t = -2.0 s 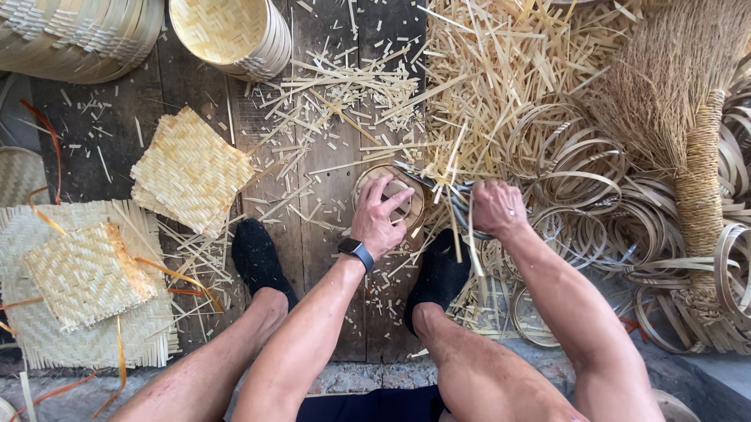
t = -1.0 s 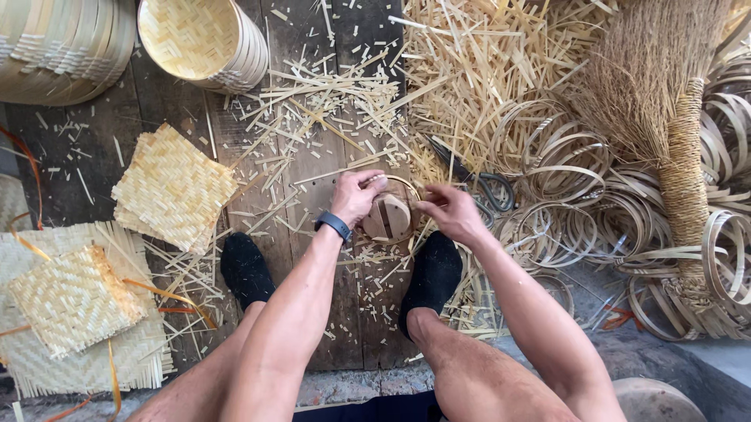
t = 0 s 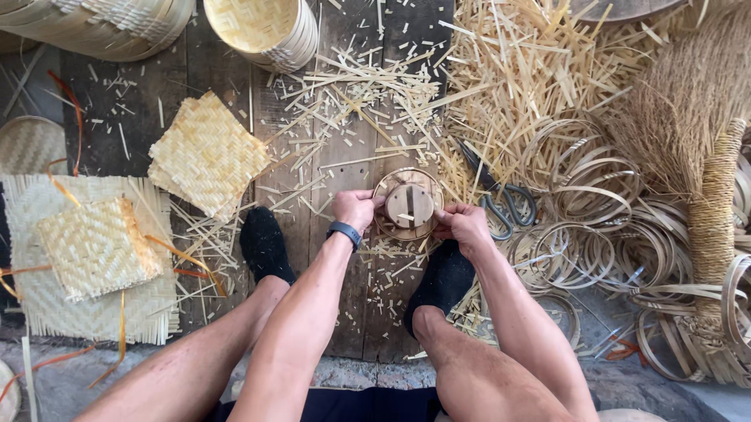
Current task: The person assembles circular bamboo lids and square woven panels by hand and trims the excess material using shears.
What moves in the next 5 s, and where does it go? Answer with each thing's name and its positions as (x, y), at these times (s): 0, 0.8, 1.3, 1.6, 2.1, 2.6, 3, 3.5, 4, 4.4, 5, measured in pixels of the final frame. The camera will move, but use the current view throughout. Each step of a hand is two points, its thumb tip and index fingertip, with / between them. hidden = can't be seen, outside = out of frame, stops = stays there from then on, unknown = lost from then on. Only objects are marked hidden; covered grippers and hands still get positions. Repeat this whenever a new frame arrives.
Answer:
round wooden mold: (408, 205) (398, 195) (418, 184) (419, 186) (418, 186) (435, 207) (430, 214) stops
round woven bamboo lid: (407, 205) (396, 195) (414, 187) (415, 188) (414, 187) (357, 196) (358, 184) (358, 186) (372, 135) outside outside
left hand: (382, 198)/(372, 191) (373, 202)/(374, 195) (405, 171)/(407, 160) (405, 165)/(406, 158) (397, 157)/(400, 158) (340, 160)/(332, 168) (330, 198)/(326, 192) (328, 197)/(315, 189) (368, 175)/(374, 166) (264, 26)/(267, 14) (267, 33)/(270, 21)
right hand: (436, 207)/(436, 212) (426, 207)/(424, 216) (400, 195)/(435, 194) (400, 196)/(432, 190) (398, 198)/(435, 193) (447, 210)/(436, 208) (432, 224)/(440, 210) (430, 229)/(440, 211) (427, 226)/(436, 207) stops

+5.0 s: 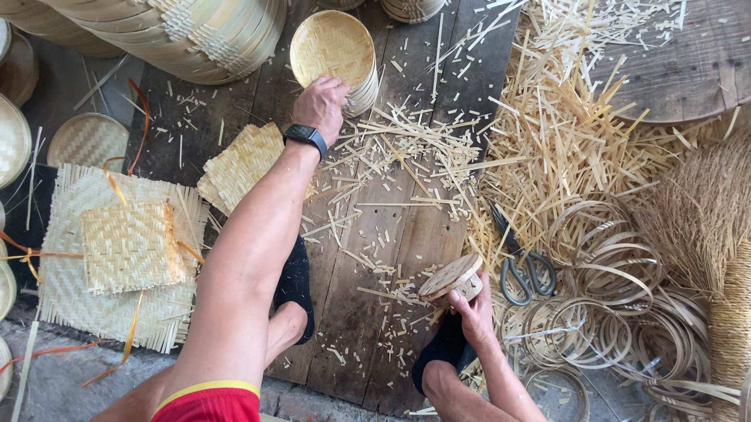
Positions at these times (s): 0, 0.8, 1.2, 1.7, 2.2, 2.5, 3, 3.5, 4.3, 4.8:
round wooden mold: (453, 280) (412, 255) (415, 255) (415, 255) (415, 255) (415, 255) (415, 255) hidden hidden hidden
round woven bamboo lid: (332, 52) (328, 90) stops
woven bamboo panel: (246, 165) (246, 165) (244, 182) (334, 184) (421, 260) (423, 262) (446, 267) (424, 258) (399, 241) (411, 285)
left hand: (342, 96)/(347, 87) (368, 234)/(365, 216) (265, 186)/(264, 184) (337, 217)/(341, 224) (391, 262)/(375, 246) (393, 262)/(385, 253) (428, 304)/(428, 303) (392, 257)/(383, 249) (382, 250)/(367, 233) (436, 281)/(425, 258)
right hand: (453, 294)/(463, 274) (429, 264)/(432, 257) (455, 269)/(462, 265) (471, 273)/(473, 265) (450, 276)/(456, 279) (451, 276)/(465, 273) (428, 300)/(429, 278) (418, 296)/(422, 266) (605, 327)/(627, 320) (620, 369)/(640, 372)

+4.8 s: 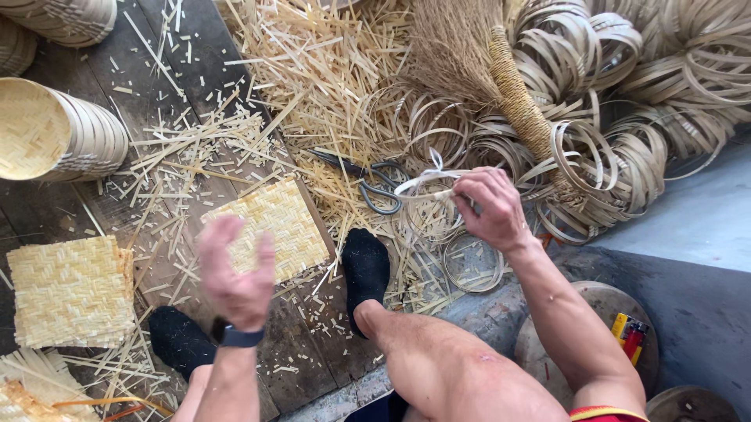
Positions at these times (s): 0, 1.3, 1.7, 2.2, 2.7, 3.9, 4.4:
curved bamboo rim strip: (432, 184) (217, 309) (304, 323) (310, 327) (308, 287) (301, 250) (301, 250)
left hand: (267, 233)/(239, 222) (157, 273)/(193, 269) (231, 251)/(246, 264) (234, 254)/(234, 279) (260, 260)/(253, 256) (270, 255)/(262, 255) (270, 255)/(260, 256)
right hand: (452, 196)/(459, 187) (277, 234)/(279, 229) (310, 223)/(310, 247) (299, 237)/(326, 259) (319, 238)/(325, 232) (330, 233)/(333, 226) (331, 233)/(334, 227)

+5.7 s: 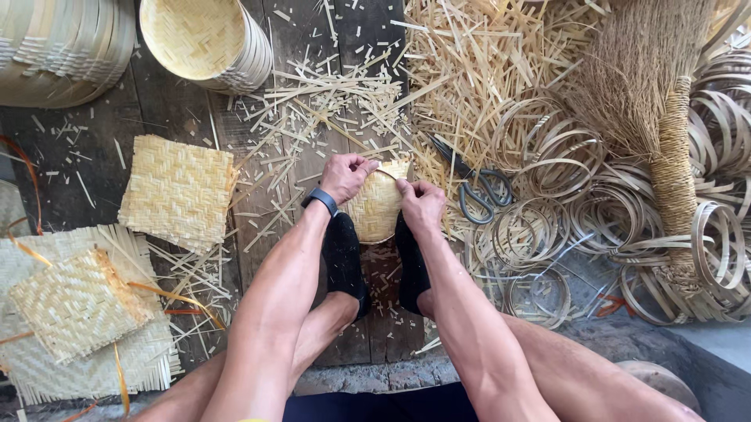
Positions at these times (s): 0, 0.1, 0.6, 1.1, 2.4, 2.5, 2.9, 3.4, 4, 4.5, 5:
metal shears: (467, 173) (467, 173) (467, 173) (467, 173) (469, 216) (478, 179) (493, 184) (464, 201) (444, 183) (440, 174) (441, 172)
round wooden mold: hidden hidden hidden hidden (376, 189) (373, 189) (375, 173) (376, 179) (387, 186) (397, 187) (398, 185)
woven bamboo panel: (377, 202) (375, 200) (365, 206) (368, 207) (377, 190) (375, 190) (378, 165) (375, 173) (384, 179) (395, 184) (396, 180)
left hand: (376, 164)/(369, 168) (375, 161)/(367, 166) (335, 175)/(324, 174) (338, 190)/(337, 193) (400, 207)/(373, 174) (398, 207)/(371, 175) (399, 188)/(380, 152) (398, 202)/(388, 166) (412, 198)/(378, 166) (406, 207)/(398, 164) (411, 203)/(390, 160)
right hand: (399, 182)/(404, 193) (398, 180)/(402, 193) (345, 165)/(360, 164) (347, 159)/(373, 149) (500, 228)/(504, 221) (488, 181)/(506, 185) (491, 191)/(508, 193) (466, 222)/(491, 214) (460, 191)/(479, 178) (463, 185)/(485, 167) (469, 180)/(483, 165)

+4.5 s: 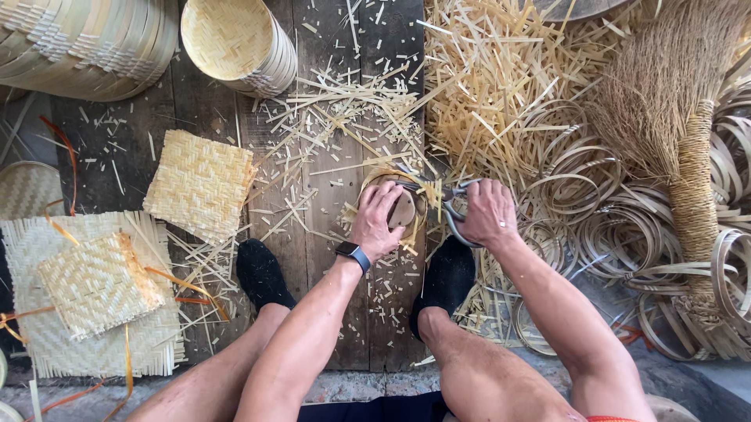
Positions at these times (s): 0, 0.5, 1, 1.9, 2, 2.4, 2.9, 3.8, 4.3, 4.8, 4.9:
metal shears: (441, 192) (444, 191) (440, 193) (441, 195) (449, 196) (442, 195) (442, 196) (435, 196) (472, 187) (465, 187) (465, 187)
woven bamboo panel: (391, 204) (392, 200) (389, 205) (389, 208) (388, 207) (389, 208) (389, 209) (389, 214) (385, 212) (395, 221) (396, 220)
left hand: (401, 227)/(395, 185) (406, 223)/(387, 181) (402, 227)/(400, 189) (401, 230)/(408, 195) (404, 230)/(393, 188) (398, 227)/(395, 186) (401, 228)/(392, 185) (389, 236)/(404, 199) (372, 193)/(364, 176) (393, 191)/(389, 186) (392, 191)/(388, 186)
right hand: (459, 208)/(482, 192) (466, 204)/(480, 190) (463, 202)/(477, 190) (460, 204)/(478, 193) (472, 205)/(485, 198) (467, 212)/(478, 196) (459, 211)/(478, 191) (449, 216)/(474, 193) (465, 212)/(495, 200) (422, 209)/(425, 208) (421, 208)/(423, 207)

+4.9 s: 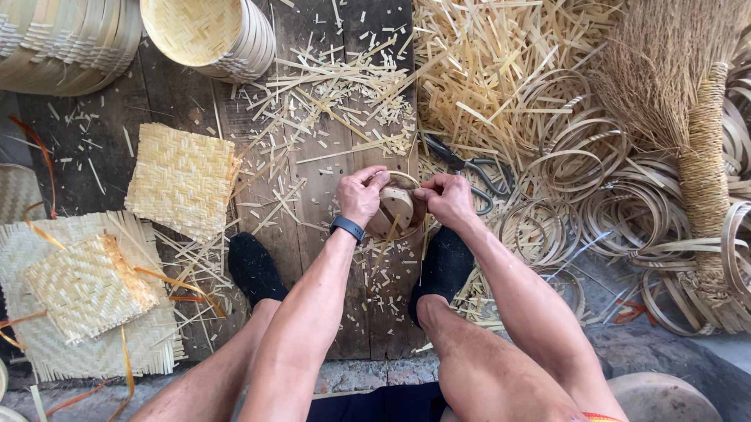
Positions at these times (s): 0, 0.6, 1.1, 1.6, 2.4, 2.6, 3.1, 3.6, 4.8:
round wooden mold: (392, 209) (390, 210) (383, 197) (384, 214) (418, 200) (424, 210) (429, 212) (427, 212) (424, 199)
woven bamboo panel: (392, 205) (390, 211) (385, 199) (383, 211) (357, 199) (352, 193) (351, 178) (345, 131) outside
left hand: (387, 175)/(382, 170) (366, 201)/(362, 196) (368, 224)/(371, 216) (356, 217)/(356, 211) (327, 171)/(338, 182) (329, 166)/(323, 166) (378, 206)/(376, 193) (335, 180)/(350, 164) (217, 52)/(223, 40)
right hand: (417, 191)/(419, 190) (422, 207)/(422, 207) (412, 211)/(409, 216) (415, 205)/(423, 200) (441, 199)/(432, 189) (439, 216)/(446, 188) (448, 218)/(446, 195) (453, 214)/(440, 203) (458, 202)/(441, 203)

